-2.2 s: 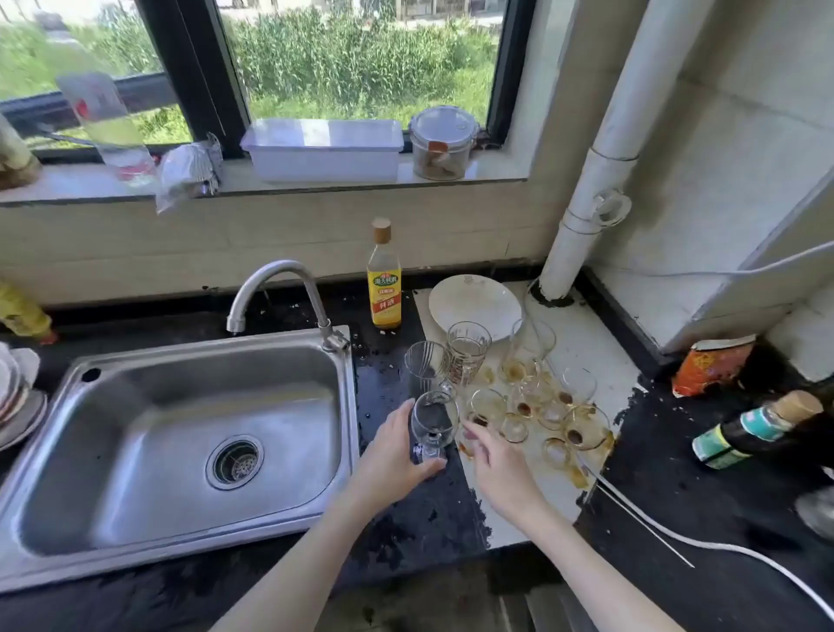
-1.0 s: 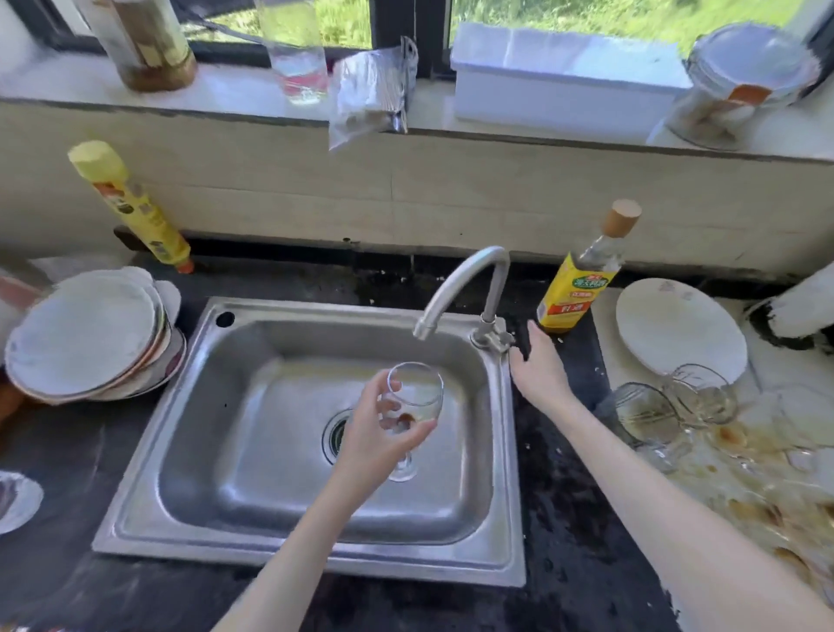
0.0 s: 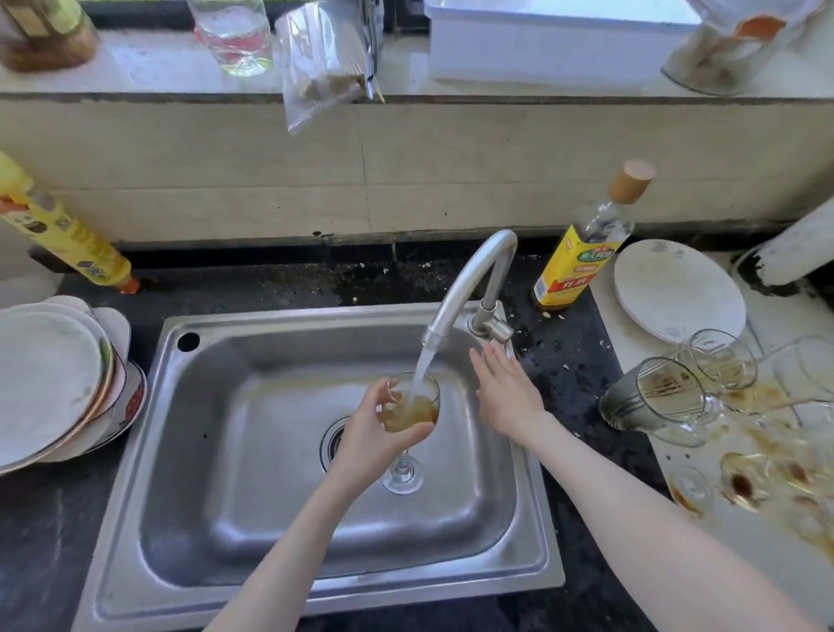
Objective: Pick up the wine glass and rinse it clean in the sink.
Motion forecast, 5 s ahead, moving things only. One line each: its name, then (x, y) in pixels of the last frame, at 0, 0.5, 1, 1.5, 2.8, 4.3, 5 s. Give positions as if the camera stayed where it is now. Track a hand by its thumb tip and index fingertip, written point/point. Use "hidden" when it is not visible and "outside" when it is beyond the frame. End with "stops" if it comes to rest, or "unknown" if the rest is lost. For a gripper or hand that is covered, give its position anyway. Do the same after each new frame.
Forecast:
clear stemmed wine glass: (409, 420) (411, 429) (412, 415) (412, 416) (420, 414) (410, 415) (428, 411)
left hand: (434, 424)/(403, 380) (416, 400)/(427, 418) (391, 391)/(409, 399) (428, 388)/(403, 372) (435, 374)/(412, 377) (388, 423)/(395, 411) (433, 444)/(449, 442)
right hand: (484, 387)/(476, 340) (428, 408)/(415, 420) (437, 386)/(406, 422) (443, 378)/(383, 414) (443, 385)/(403, 407) (424, 391)/(429, 398) (449, 363)/(414, 400)

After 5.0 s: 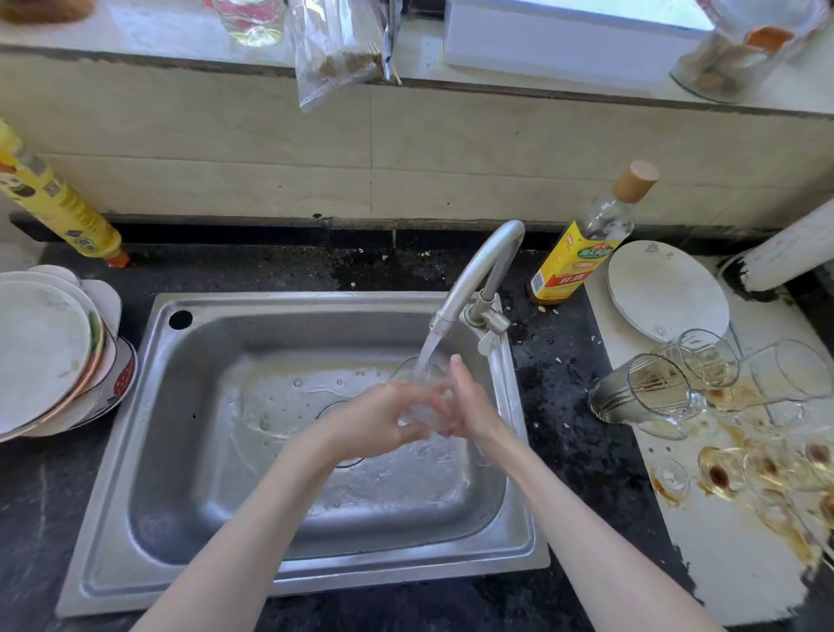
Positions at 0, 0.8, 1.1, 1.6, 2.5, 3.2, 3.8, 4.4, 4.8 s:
clear stemmed wine glass: (427, 397) (427, 397) (439, 402) (435, 405) (442, 401) stops
left hand: (432, 429)/(448, 427) (436, 384)/(426, 389) (432, 432)/(442, 428) (428, 442)/(442, 443) (432, 436)/(443, 428) (445, 428)/(425, 419) (434, 443)/(436, 439) (427, 425)/(418, 415) (416, 436)/(424, 429)
right hand: (450, 351)/(411, 386) (439, 352)/(409, 375) (450, 352)/(418, 411) (432, 347)/(398, 398) (454, 345)/(408, 386) (446, 364)/(414, 379) (445, 351)/(397, 388) (446, 350)/(395, 393) (452, 351)/(428, 417)

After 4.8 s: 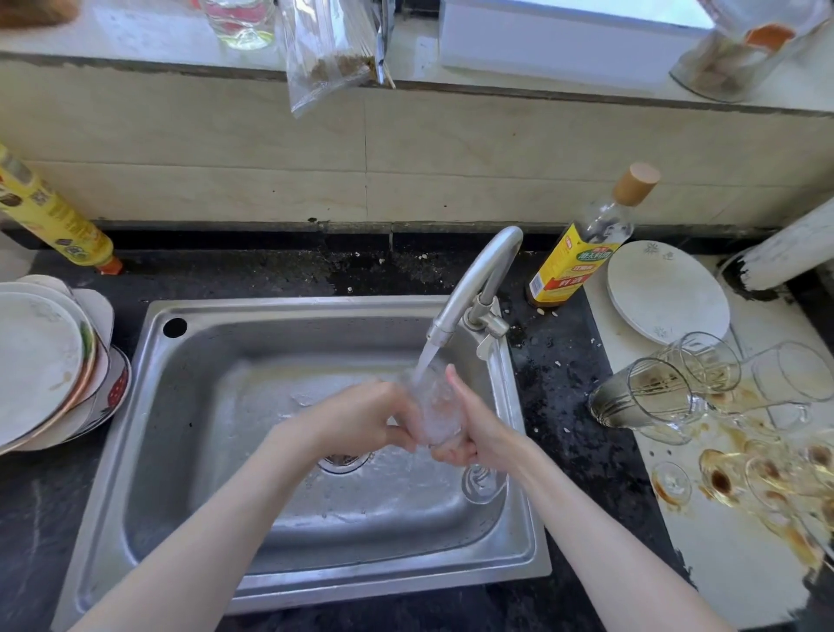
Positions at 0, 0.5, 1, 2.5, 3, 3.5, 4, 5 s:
clear stemmed wine glass: (440, 412) (429, 406) (421, 396) (362, 394) (361, 386) (378, 375) (382, 372) (400, 372)
left hand: (414, 446)/(423, 439) (433, 382)/(407, 405) (403, 402)/(396, 402) (318, 369)/(357, 399) (327, 351)/(338, 359) (366, 332)/(357, 330) (370, 329)/(377, 336) (422, 349)/(401, 326)
right hand: (450, 358)/(426, 426) (449, 358)/(418, 423) (446, 361)/(396, 370) (403, 385)/(390, 373) (432, 379)/(423, 392) (411, 422)/(408, 429) (385, 411)/(392, 432) (393, 396)/(391, 378)

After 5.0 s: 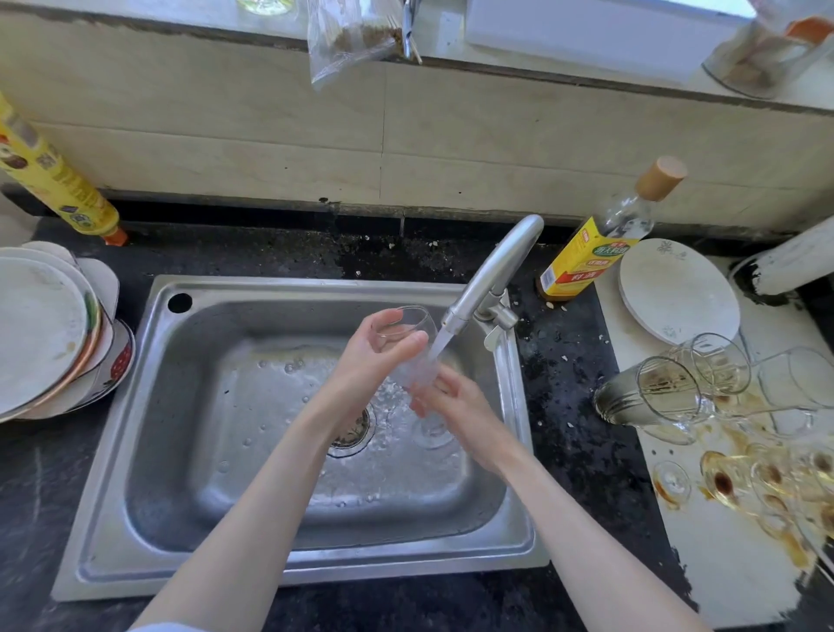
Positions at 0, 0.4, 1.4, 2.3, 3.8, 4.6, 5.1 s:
clear stemmed wine glass: (410, 358) (430, 374) (440, 384) (419, 369) (427, 373) (422, 383) (429, 412)
left hand: (435, 336)/(413, 312) (459, 349)/(429, 310) (471, 375)/(453, 331) (449, 343)/(414, 326) (456, 395)/(433, 337) (457, 409)/(421, 350) (424, 450)/(397, 395)
right hand: (402, 382)/(400, 364) (463, 342)/(402, 358) (464, 346)/(410, 373) (449, 359)/(407, 360) (519, 327)/(496, 322) (432, 400)/(410, 416) (462, 389)/(457, 392)

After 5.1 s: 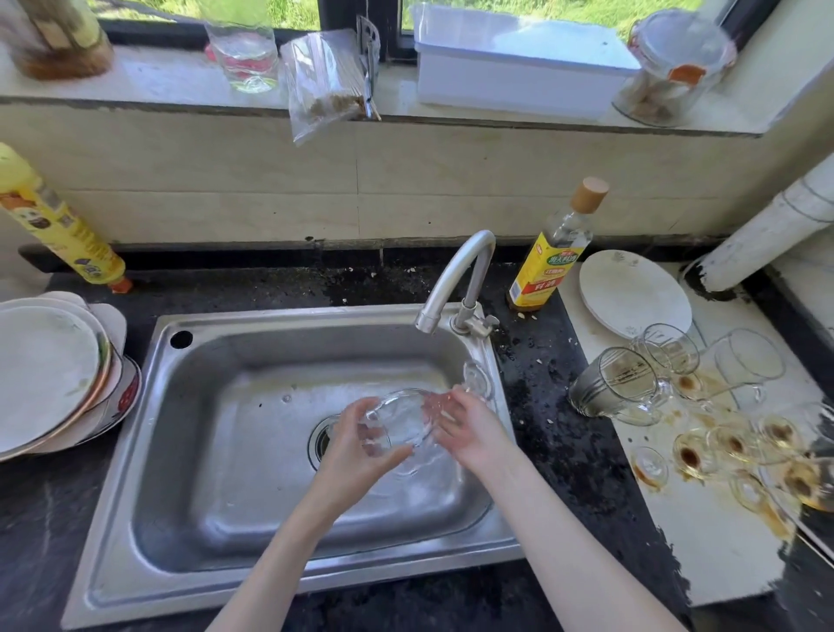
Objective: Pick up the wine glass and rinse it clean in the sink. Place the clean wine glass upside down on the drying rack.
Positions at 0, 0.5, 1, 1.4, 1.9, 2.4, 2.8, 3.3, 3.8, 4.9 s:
clear stemmed wine glass: (414, 413) (408, 433) (547, 577) hidden hidden hidden hidden hidden hidden hidden
left hand: (412, 447)/(384, 399) (411, 473)/(387, 416) (481, 578)/(461, 464) outside unknown
right hand: (444, 391)/(439, 394) (427, 398)/(427, 399) (515, 501)/(509, 504) outside unknown

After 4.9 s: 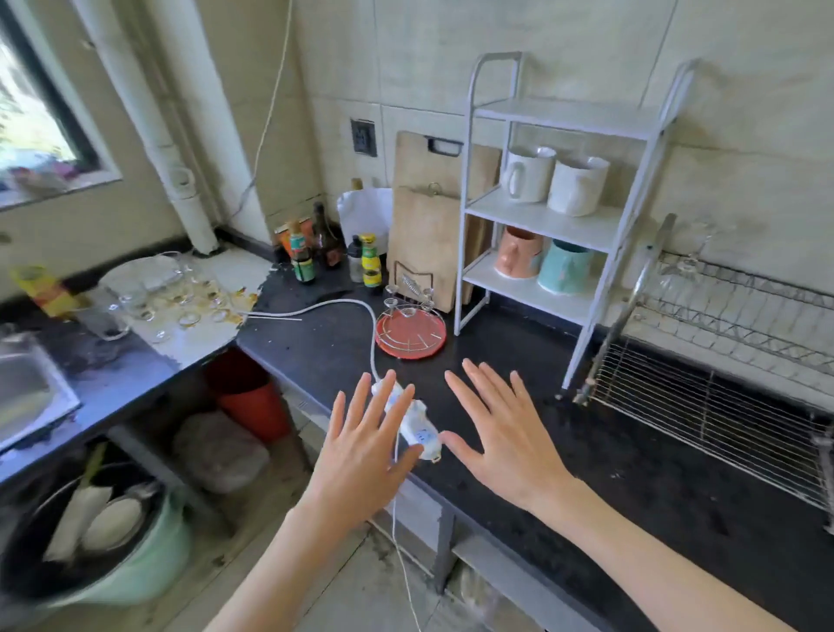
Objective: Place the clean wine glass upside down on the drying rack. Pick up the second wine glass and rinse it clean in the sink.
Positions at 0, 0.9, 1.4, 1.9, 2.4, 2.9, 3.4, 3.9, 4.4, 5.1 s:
small stemmed wine glass: (219, 304) (219, 304) (219, 304) (209, 296) (110, 323) outside outside outside outside outside
metal faucet handle: (12, 338) (12, 338) (12, 338) (12, 338) (12, 338) (12, 338) (12, 338) outside (4, 342) outside
left hand: (416, 449)/(404, 400) (87, 347)/(67, 329) (106, 304)/(97, 291) (126, 300)/(108, 285) (114, 310)/(78, 293) outside outside outside outside outside
right hand: (443, 431)/(450, 383) (124, 314)/(134, 291) (179, 281)/(189, 262) (186, 288)/(200, 269) (80, 304)/(80, 292) outside outside outside outside/(0, 357) outside

